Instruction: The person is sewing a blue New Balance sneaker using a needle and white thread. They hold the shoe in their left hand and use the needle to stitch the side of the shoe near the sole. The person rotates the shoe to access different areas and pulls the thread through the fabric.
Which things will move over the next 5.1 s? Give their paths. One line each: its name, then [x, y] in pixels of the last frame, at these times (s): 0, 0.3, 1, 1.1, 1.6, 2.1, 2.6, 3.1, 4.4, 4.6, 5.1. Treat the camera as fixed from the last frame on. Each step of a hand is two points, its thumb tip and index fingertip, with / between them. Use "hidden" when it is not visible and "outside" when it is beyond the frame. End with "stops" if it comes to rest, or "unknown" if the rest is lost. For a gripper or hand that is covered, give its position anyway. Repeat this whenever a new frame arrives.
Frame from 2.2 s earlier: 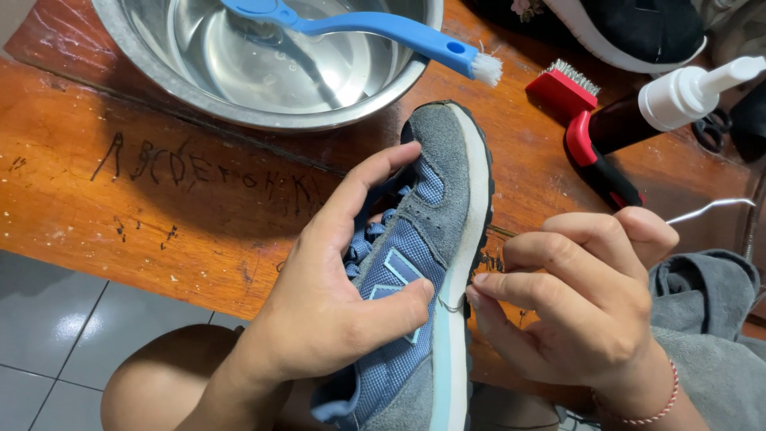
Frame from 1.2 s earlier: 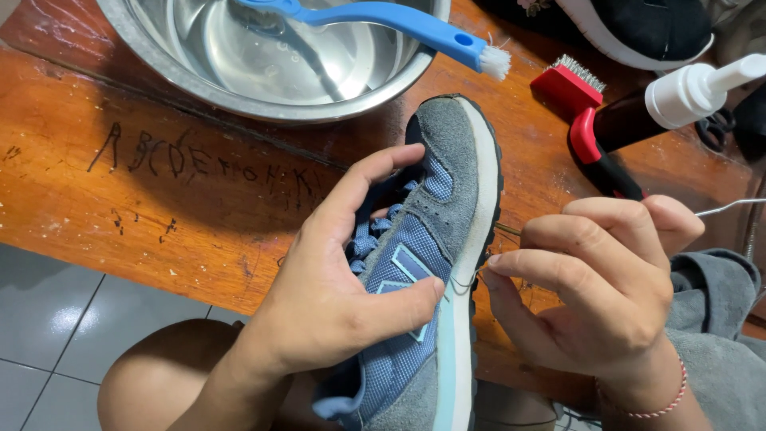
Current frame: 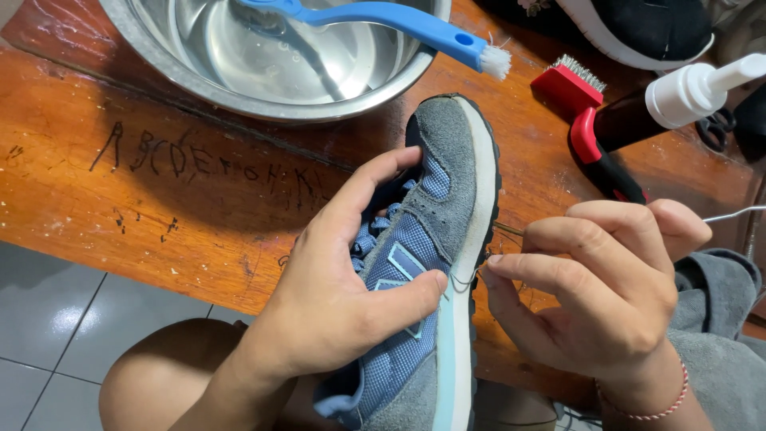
right hand: [493, 257]/[503, 272] [493, 259]/[500, 276] [493, 262]/[504, 277] [492, 260]/[504, 281] [489, 266]/[501, 284] [489, 264]/[503, 282] [489, 263]/[501, 283] [490, 264]/[503, 278] [480, 268]/[501, 285] stops

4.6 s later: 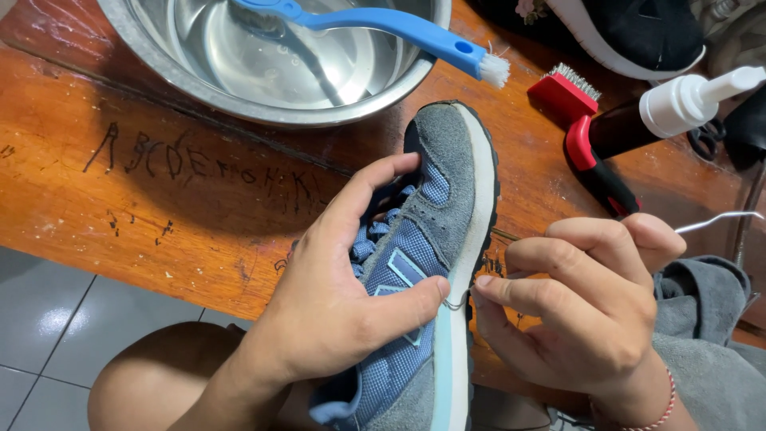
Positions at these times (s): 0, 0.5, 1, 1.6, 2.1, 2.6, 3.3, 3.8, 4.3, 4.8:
blue New Balance sneaker: [418, 275] [417, 274] [416, 280] [424, 300] [406, 303] [412, 297] [409, 277] [409, 274] [411, 275] [414, 279]
thin double-ended hooked metal needle tool: [601, 253] [603, 254] [606, 262] [573, 253] [562, 239] [570, 237] [584, 259] [573, 252] [576, 251] [591, 254]
left hand: [439, 284]/[418, 162] [440, 283]/[417, 162] [439, 285]/[419, 161] [433, 307]/[404, 167] [415, 314]/[388, 162] [427, 312]/[391, 163] [430, 277]/[390, 155] [433, 275]/[389, 153] [433, 276]/[391, 153] [436, 281]/[393, 156]
right hand: [482, 279]/[497, 299] [483, 282]/[494, 297] [486, 276]/[499, 303] [485, 276]/[497, 277] [477, 269]/[481, 265] [488, 263]/[487, 257] [509, 276]/[477, 288] [503, 271]/[467, 287] [500, 272]/[468, 283] [508, 272]/[481, 282]

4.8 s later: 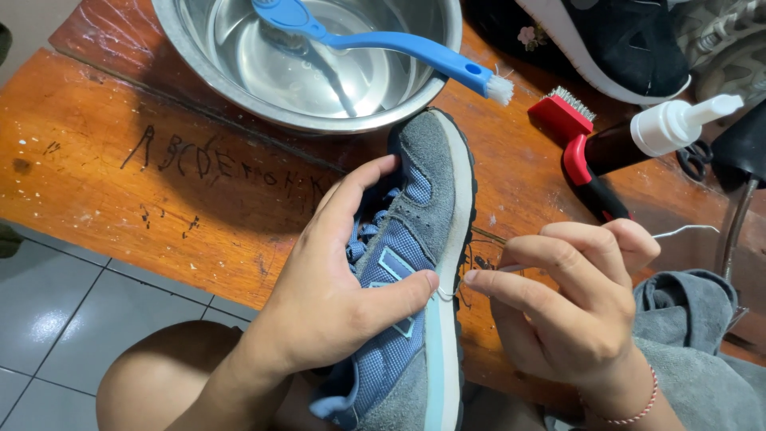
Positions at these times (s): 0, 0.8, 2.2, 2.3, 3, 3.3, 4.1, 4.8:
thin double-ended hooked metal needle tool: [574, 254] [564, 258] [573, 252] [569, 250] [557, 246] [559, 244] [581, 262] [566, 249]
right hand: [498, 270]/[472, 280] [497, 273]/[462, 287] [494, 266]/[475, 281] [494, 261]/[471, 280] [487, 259]/[463, 274] [486, 265]/[461, 278] [484, 275]/[457, 289] [495, 261]/[461, 279]

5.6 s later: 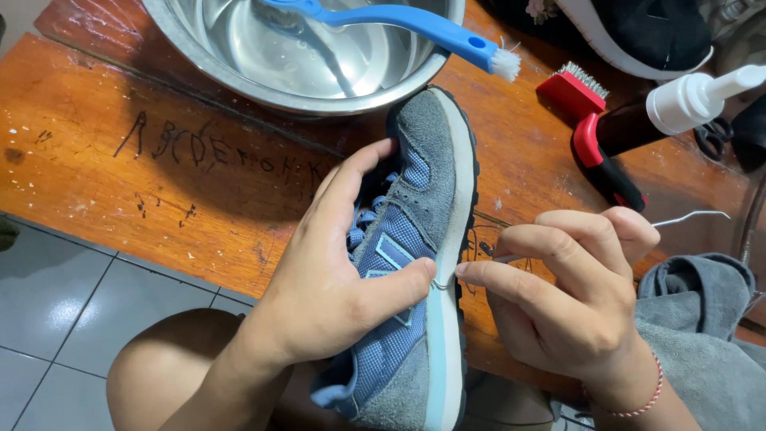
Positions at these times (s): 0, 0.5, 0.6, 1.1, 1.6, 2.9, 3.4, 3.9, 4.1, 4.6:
thin double-ended hooked metal needle tool: [578, 243] [587, 245] [605, 242] [584, 244] [579, 243] [579, 242] [583, 244] [584, 240] [583, 242] [578, 239]
right hand: [499, 257]/[463, 273] [505, 256]/[468, 270] [516, 243]/[483, 271] [504, 253]/[469, 272] [501, 252]/[462, 272] [497, 255]/[460, 272] [494, 261]/[455, 274] [502, 250]/[461, 268] [495, 249]/[459, 269] [495, 252]/[458, 269]

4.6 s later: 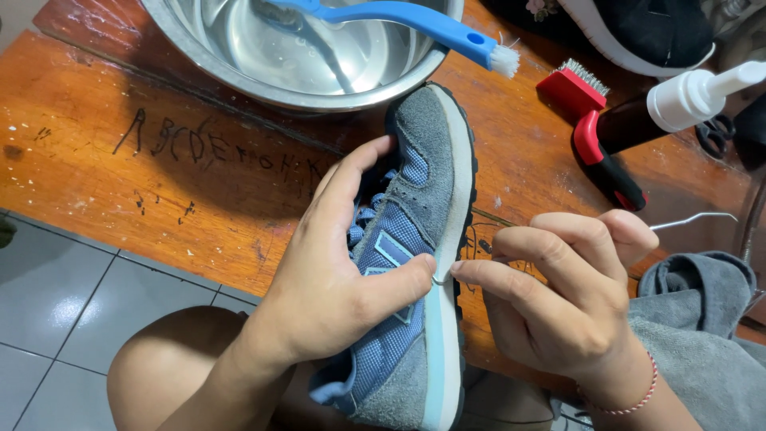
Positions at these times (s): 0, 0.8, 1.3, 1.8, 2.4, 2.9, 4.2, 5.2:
blue New Balance sneaker: [408, 257] [352, 371] outside outside outside outside [466, 286] [462, 264]
thin double-ended hooked metal needle tool: [579, 243] [533, 317] outside outside outside outside [698, 266] [628, 228]
left hand: [427, 259]/[389, 140] [350, 379]/[304, 236] outside outside outside outside [493, 281]/[492, 163] [486, 249]/[455, 145]
right hand: [495, 255]/[458, 273] [461, 307]/[426, 335] outside outside outside outside [602, 288]/[578, 310] [555, 253]/[545, 259]

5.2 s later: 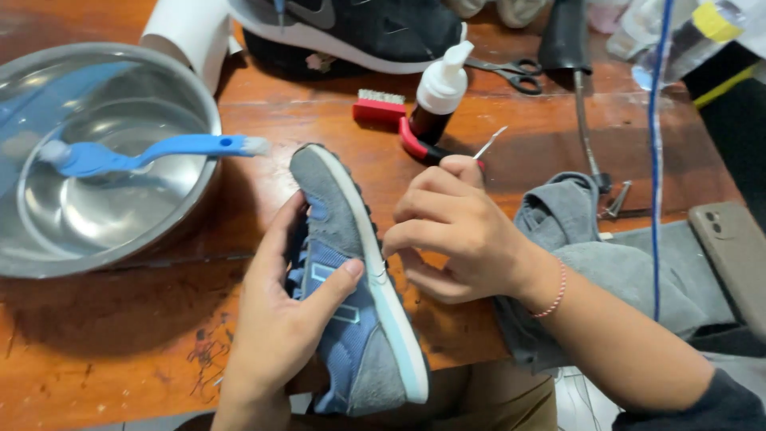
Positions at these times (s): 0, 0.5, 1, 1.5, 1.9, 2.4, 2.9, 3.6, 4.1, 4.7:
blue New Balance sneaker: [349, 283] [352, 281] [350, 283] [347, 277] [342, 276] [343, 277] [340, 276] [343, 275] [346, 280] [315, 289]
thin double-ended hooked metal needle tool: [437, 199] [450, 197] [443, 208] [447, 211] [443, 212] [447, 204] [439, 208] [440, 208] [452, 212] [422, 214]
left hand: [356, 264]/[303, 194] [347, 257]/[309, 192] [349, 259]/[307, 195] [362, 284]/[297, 192] [348, 284]/[300, 197] [352, 281]/[301, 199] [350, 281]/[300, 197] [353, 281]/[302, 199] [365, 298]/[304, 222] [328, 291]/[286, 230]
right hand: [398, 243]/[391, 252] [412, 244]/[397, 262] [404, 245]/[391, 264] [401, 246]/[393, 265] [392, 252]/[386, 262] [405, 233]/[395, 255] [393, 245]/[387, 260] [395, 246]/[392, 262] [400, 255]/[397, 265] [380, 252]/[371, 269]

